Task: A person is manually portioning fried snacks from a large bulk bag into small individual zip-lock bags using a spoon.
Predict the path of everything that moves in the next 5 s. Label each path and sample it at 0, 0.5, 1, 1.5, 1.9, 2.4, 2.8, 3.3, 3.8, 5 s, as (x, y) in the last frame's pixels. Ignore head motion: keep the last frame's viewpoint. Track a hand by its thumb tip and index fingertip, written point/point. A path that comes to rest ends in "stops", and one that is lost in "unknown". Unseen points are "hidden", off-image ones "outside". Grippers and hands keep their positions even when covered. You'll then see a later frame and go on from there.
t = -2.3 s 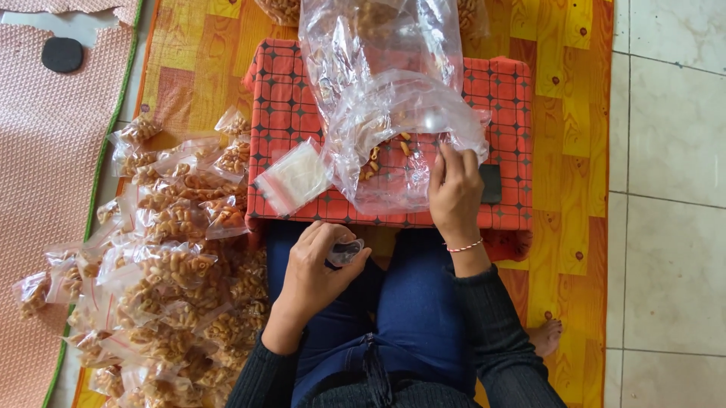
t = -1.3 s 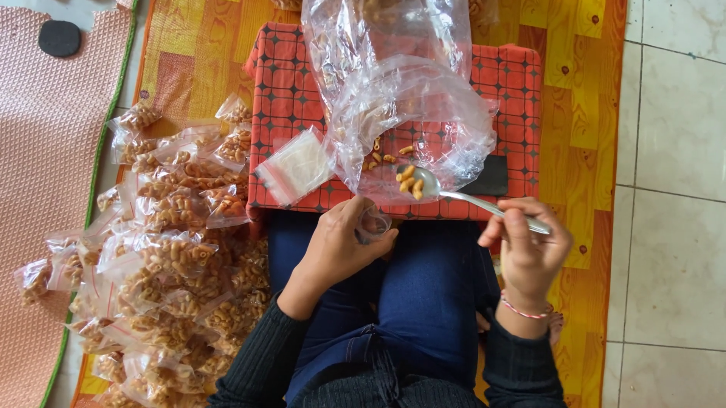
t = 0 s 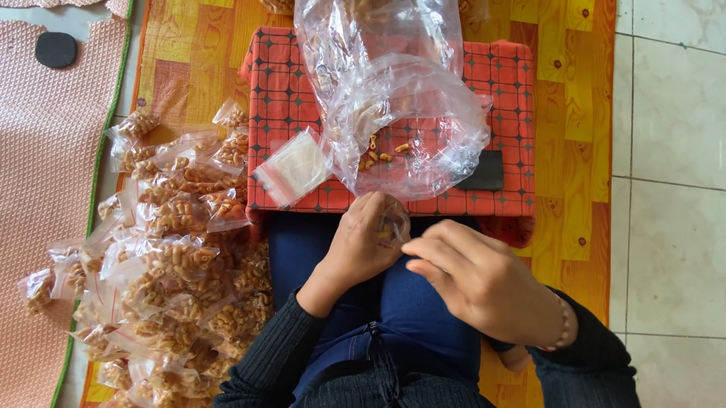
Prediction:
metal spoon: hidden (450, 154) (414, 180) (436, 179) (416, 231) (441, 188) (411, 173) (413, 173) (406, 226) (416, 169)
small clear zip-lock bag: (392, 228) (367, 229) (361, 229) (360, 227) (372, 223) (347, 221) stops
left hand: (406, 232)/(398, 212) (393, 232)/(376, 215) (382, 233)/(366, 217) (378, 233)/(362, 216) (379, 232)/(366, 208) (359, 223)/(345, 206) (358, 226)/(346, 209) (363, 228)/(351, 210) stops
right hand: (413, 266)/(407, 246) (470, 166)/(461, 156) (439, 192)/(429, 185) (480, 185)/(465, 179) (439, 228)/(424, 228) (480, 194)/(463, 190) (442, 177)/(430, 174) (452, 175)/(438, 171) (442, 233)/(430, 227) (451, 173)/(439, 168)

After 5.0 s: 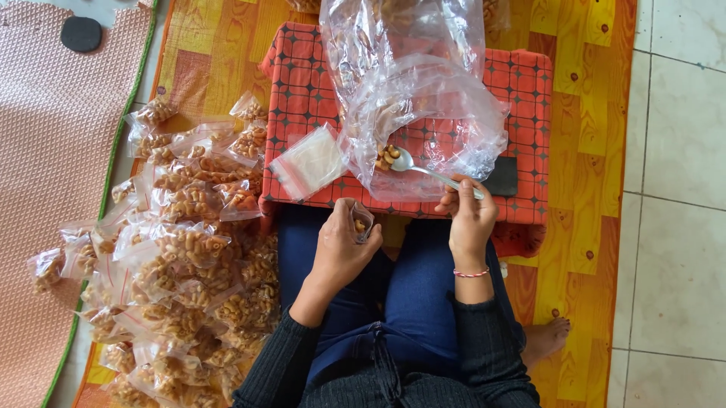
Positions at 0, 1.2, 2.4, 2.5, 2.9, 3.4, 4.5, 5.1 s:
metal spoon: (431, 175) (396, 243) (420, 178) (425, 177) (438, 210) (412, 241) hidden hidden
small clear zip-lock bag: (361, 224) (372, 233) (368, 230) (369, 232) (368, 229) (372, 224) (360, 245) (356, 257)
left hand: (378, 228)/(363, 211) (380, 241)/(372, 217) (379, 237)/(371, 217) (380, 236)/(372, 218) (381, 235)/(367, 217) (382, 232)/(368, 208) (371, 245)/(365, 235) (369, 258)/(363, 247)
right hand: (467, 181)/(455, 175) (411, 238)/(396, 243) (452, 181)/(438, 181) (462, 179)/(446, 176) (483, 208)/(468, 207) (439, 246)/(423, 247) (414, 43)/(421, 17) (401, 33)/(382, 27)

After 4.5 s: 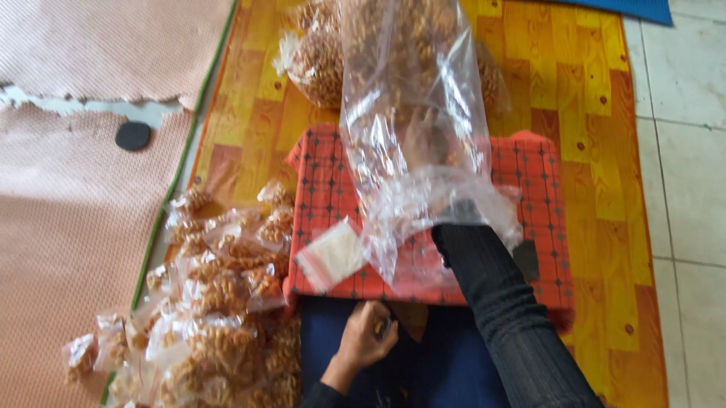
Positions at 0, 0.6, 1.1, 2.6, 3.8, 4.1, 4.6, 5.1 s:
metal spoon: hidden hidden hidden hidden (501, 277) (530, 289) (501, 329) (533, 312)
small clear zip-lock bag: (381, 326) (378, 337) (381, 328) (403, 341) (431, 322) (433, 314) (446, 328) (420, 315)
left hand: (392, 325)/(386, 316) (391, 336)/(383, 326) (394, 328)/(384, 317) (419, 338)/(414, 325) (456, 333)/(439, 309) (456, 320)/(431, 300) (457, 327)/(446, 307) (440, 314)/(423, 298)
right hand: (416, 133)/(421, 112) (405, 128)/(388, 124) (425, 152)/(413, 133) (463, 221)/(459, 212) (546, 281)/(524, 280) (591, 289)/(566, 290) (516, 310)/(502, 323) (568, 321)/(552, 319)

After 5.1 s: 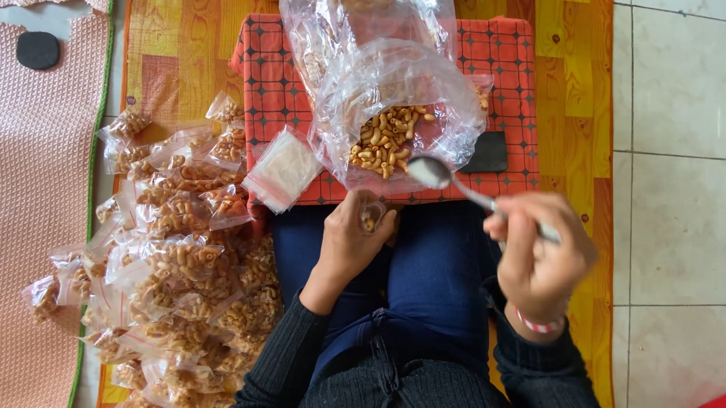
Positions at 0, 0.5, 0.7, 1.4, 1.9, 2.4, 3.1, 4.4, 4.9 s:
metal spoon: (479, 199) (441, 175) (451, 175) (495, 174) (448, 173) (455, 202) (444, 166) (462, 186) (432, 163)
small clear zip-lock bag: (372, 216) (361, 222) (358, 219) (402, 198) (402, 188) (402, 192) (347, 206) (370, 206) (364, 209)
left hand: (393, 215)/(375, 198) (389, 227)/(364, 208) (386, 224)/(360, 207) (421, 208)/(394, 181) (420, 193)/(400, 164) (419, 199)/(401, 162) (376, 208)/(353, 191) (396, 211)/(372, 194) (386, 213)/(364, 196)
right hand: (514, 206)/(498, 205) (474, 180)/(457, 179) (489, 180)/(470, 177) (564, 141)/(540, 157) (463, 147)/(456, 160) (462, 203)/(459, 207) (473, 164)/(457, 167) (510, 198)/(487, 198) (466, 164)/(451, 163)

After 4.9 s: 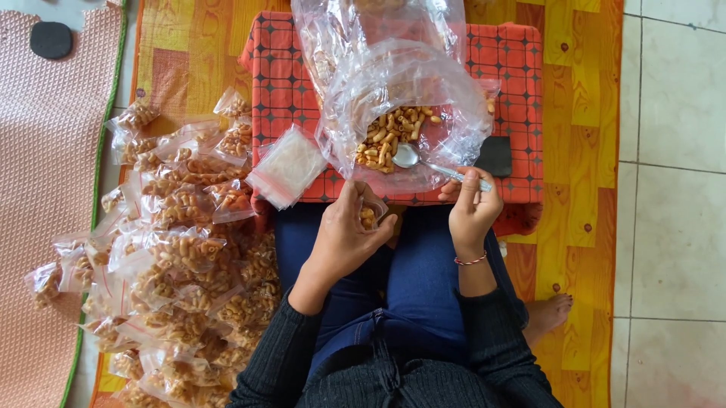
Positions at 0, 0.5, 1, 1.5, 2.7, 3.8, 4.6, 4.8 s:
metal spoon: (440, 170) (469, 186) (462, 217) (442, 174) (423, 175) stops
small clear zip-lock bag: (371, 213) (373, 212) (375, 211) (364, 215) (386, 224) (398, 234) (394, 253) (391, 256)
left hand: (393, 218)/(372, 200) (396, 218)/(373, 198) (400, 218)/(372, 197) (398, 223)/(369, 198) (403, 238)/(396, 208) (399, 221)/(406, 217) (397, 229)/(398, 234) (395, 228)/(396, 234)
right hand: (474, 172)/(459, 171) (523, 195)/(505, 191) (503, 231)/(485, 226) (462, 177)/(453, 176) (404, 228)/(403, 210) (418, 218)/(415, 218) (403, 228)/(406, 232) (401, 229)/(408, 237)

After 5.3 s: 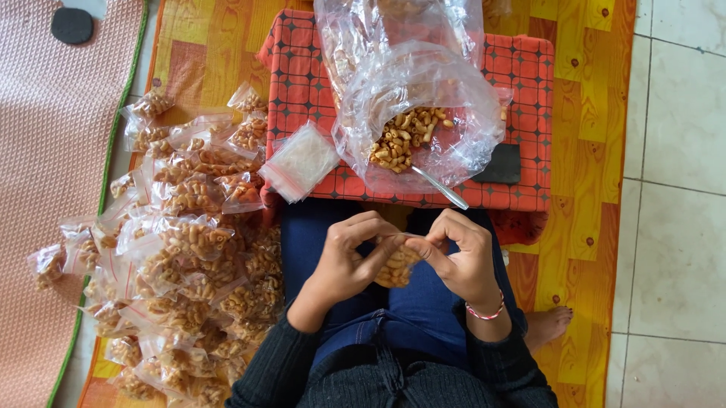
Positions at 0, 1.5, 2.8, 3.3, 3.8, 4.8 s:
small clear zip-lock bag: hidden (292, 161) (301, 166) (336, 222) (358, 206) (374, 255)
left hand: (396, 237)/(399, 242) (281, 237)/(273, 218) (291, 184)/(302, 191) (298, 182)/(275, 179) (361, 242)/(351, 232) (383, 264)/(375, 222)
right hand: (405, 238)/(420, 250) (294, 188)/(283, 172) (316, 187)/(315, 197) (367, 237)/(366, 228) (361, 240)/(369, 226) (377, 241)/(383, 259)

